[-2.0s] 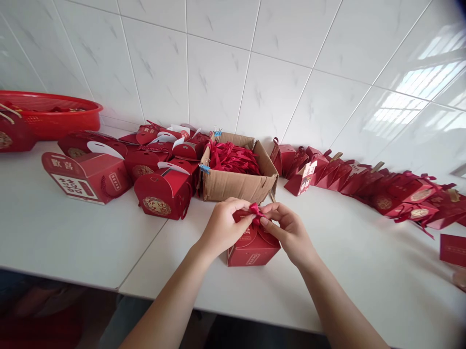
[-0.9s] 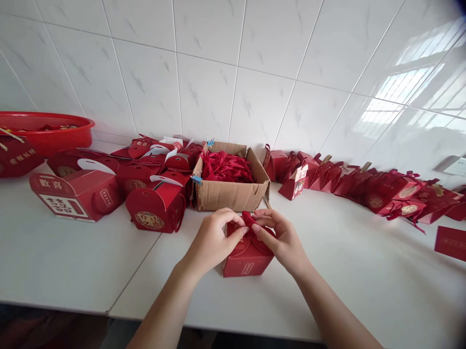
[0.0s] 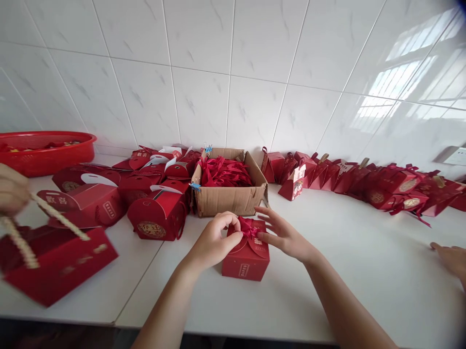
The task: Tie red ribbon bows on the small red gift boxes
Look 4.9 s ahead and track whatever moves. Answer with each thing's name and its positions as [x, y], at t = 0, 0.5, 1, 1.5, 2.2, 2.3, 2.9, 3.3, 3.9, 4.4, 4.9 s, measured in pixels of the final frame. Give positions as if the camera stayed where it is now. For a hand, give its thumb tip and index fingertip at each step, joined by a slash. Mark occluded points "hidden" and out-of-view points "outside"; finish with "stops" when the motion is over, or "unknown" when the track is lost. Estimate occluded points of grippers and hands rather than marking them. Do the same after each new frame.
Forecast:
small red gift box: [246, 254] [238, 263] [236, 261] [235, 262] [233, 258] [233, 259] [234, 259] [236, 259] [239, 259] [241, 257] [243, 256]
red satin ribbon: [249, 230] [242, 236] [239, 239] [237, 237] [238, 246] [237, 245] [238, 242] [239, 240] [242, 240] [245, 239] [246, 237]
left hand: [240, 234]/[237, 237] [230, 234]/[229, 234] [229, 237]/[229, 238] [229, 231]/[229, 234] [223, 228]/[230, 228] [223, 230]/[231, 231] [232, 235]/[226, 239] [239, 225]/[231, 239] [239, 231]/[228, 237] [242, 233]/[226, 240] [244, 236]/[225, 241]
right hand: [258, 234]/[253, 209] [255, 224]/[246, 219] [281, 252]/[269, 249] [243, 230]/[232, 227] [261, 238]/[232, 251] [261, 239]/[234, 252] [250, 238]/[256, 241] [247, 232]/[254, 231] [252, 232]/[241, 240] [257, 230]/[242, 240] [258, 229]/[247, 234]

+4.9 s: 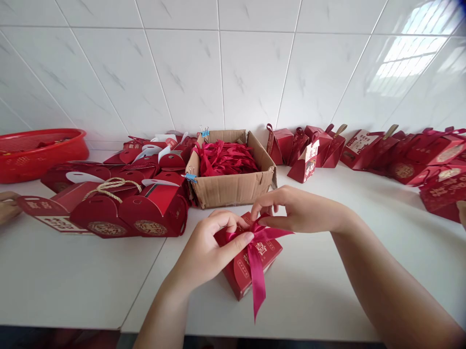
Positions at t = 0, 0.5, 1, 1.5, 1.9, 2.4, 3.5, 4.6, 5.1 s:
small red gift box: [250, 259] [255, 263] [257, 263] [259, 264] [260, 260] [260, 259] [259, 264] [263, 262] [257, 263]
left hand: [251, 234]/[228, 241] [253, 227]/[224, 238] [257, 233]/[223, 239] [253, 220]/[243, 239] [254, 230]/[226, 241] [256, 233]/[225, 240] [255, 234]/[225, 238] [256, 226]/[234, 243] [246, 221]/[238, 245]
right hand: [267, 225]/[255, 231] [267, 223]/[256, 227] [267, 218]/[262, 215] [271, 214]/[261, 214] [275, 213]/[263, 212] [275, 210]/[263, 213] [271, 213]/[268, 215] [273, 213]/[286, 206] [265, 233]/[262, 230]

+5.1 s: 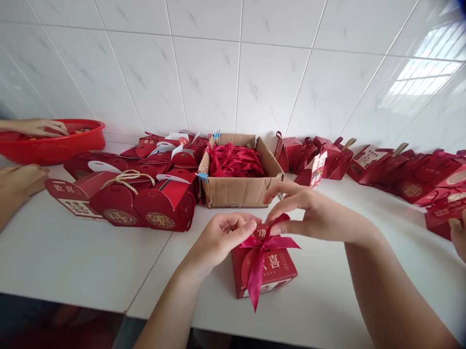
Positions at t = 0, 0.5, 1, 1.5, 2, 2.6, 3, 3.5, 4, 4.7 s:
left hand: [254, 222]/[245, 244] [257, 229]/[241, 246] [254, 225]/[243, 241] [253, 220]/[253, 238] [247, 215]/[239, 240] [257, 253]/[248, 252] [250, 231]/[245, 247] [251, 223]/[244, 245] [247, 218]/[236, 246] [258, 220]/[255, 232]
right hand: [273, 234]/[268, 232] [260, 247]/[259, 249] [260, 249]/[262, 253] [260, 251]/[266, 255] [268, 232]/[265, 234] [259, 246]/[262, 249] [258, 244]/[257, 246] [259, 245]/[260, 246] [273, 227]/[270, 226] [273, 210]/[262, 206]

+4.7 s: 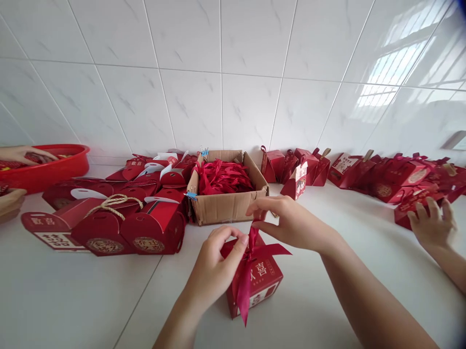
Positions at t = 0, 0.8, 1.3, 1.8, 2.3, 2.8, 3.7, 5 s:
small red gift box: [252, 278] [251, 277] [250, 279] [249, 275] [251, 278] [252, 277] [359, 194] [359, 194]
red satin ribbon: [250, 254] [250, 255] [250, 256] [248, 253] [245, 258] [246, 257] [363, 185] [363, 185]
left hand: [246, 236]/[245, 247] [252, 245]/[248, 253] [253, 247]/[247, 257] [227, 240]/[227, 240] [223, 249]/[229, 263] [213, 243]/[227, 252] [206, 263]/[211, 273] [148, 228]/[112, 207]
right hand: [260, 224]/[249, 221] [270, 252]/[261, 241] [373, 249]/[386, 262] [270, 228]/[270, 234] [245, 261]/[248, 259] [248, 260]/[256, 263] [350, 250]/[331, 227] unknown

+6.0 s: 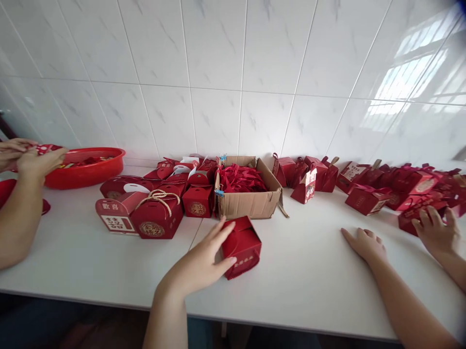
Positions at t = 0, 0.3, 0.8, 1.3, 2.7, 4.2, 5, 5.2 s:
small red gift box with red cord: [242, 248] [260, 236] [262, 233] [257, 232] [261, 231] [260, 238] stops
red satin ribbon: hidden hidden hidden hidden [308, 208] [293, 224] [288, 228] [285, 227]
left hand: [233, 255]/[233, 223] [256, 240]/[259, 222] [254, 227]/[252, 212] [237, 220]/[240, 210] [249, 226]/[257, 209] [255, 230]/[263, 226] [257, 224]/[266, 226] [259, 223]/[266, 224]
right hand: [405, 213]/[406, 203] [412, 216]/[402, 214] [393, 207]/[387, 205] [247, 175]/[245, 173] [306, 188]/[297, 191] [276, 223]/[273, 213] [274, 224]/[270, 222] [271, 221]/[267, 221]

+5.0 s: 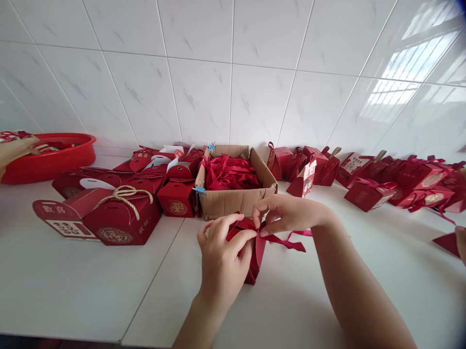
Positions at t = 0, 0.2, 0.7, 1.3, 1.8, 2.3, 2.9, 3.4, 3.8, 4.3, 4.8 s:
red satin ribbon: [282, 240] [278, 240] [274, 237] [276, 224] [306, 216] [270, 232] [272, 245] [274, 246] [275, 248] [229, 230] [229, 234]
left hand: [242, 234]/[255, 237] [245, 233]/[253, 235] [246, 233]/[252, 224] [240, 231]/[243, 220] [233, 232]/[238, 213] [238, 229]/[231, 219] [225, 220]/[221, 220] [229, 222]/[222, 219] [231, 220]/[225, 239] [135, 211]/[145, 223] [139, 224]/[129, 229]
right hand: [264, 235]/[260, 232] [260, 233]/[255, 231] [262, 227]/[251, 223] [347, 153]/[357, 142] outside [255, 212]/[251, 213] [242, 226]/[240, 220] [236, 224]/[237, 213] [235, 228]/[236, 218] [290, 237]/[279, 231] [282, 248]/[282, 248]

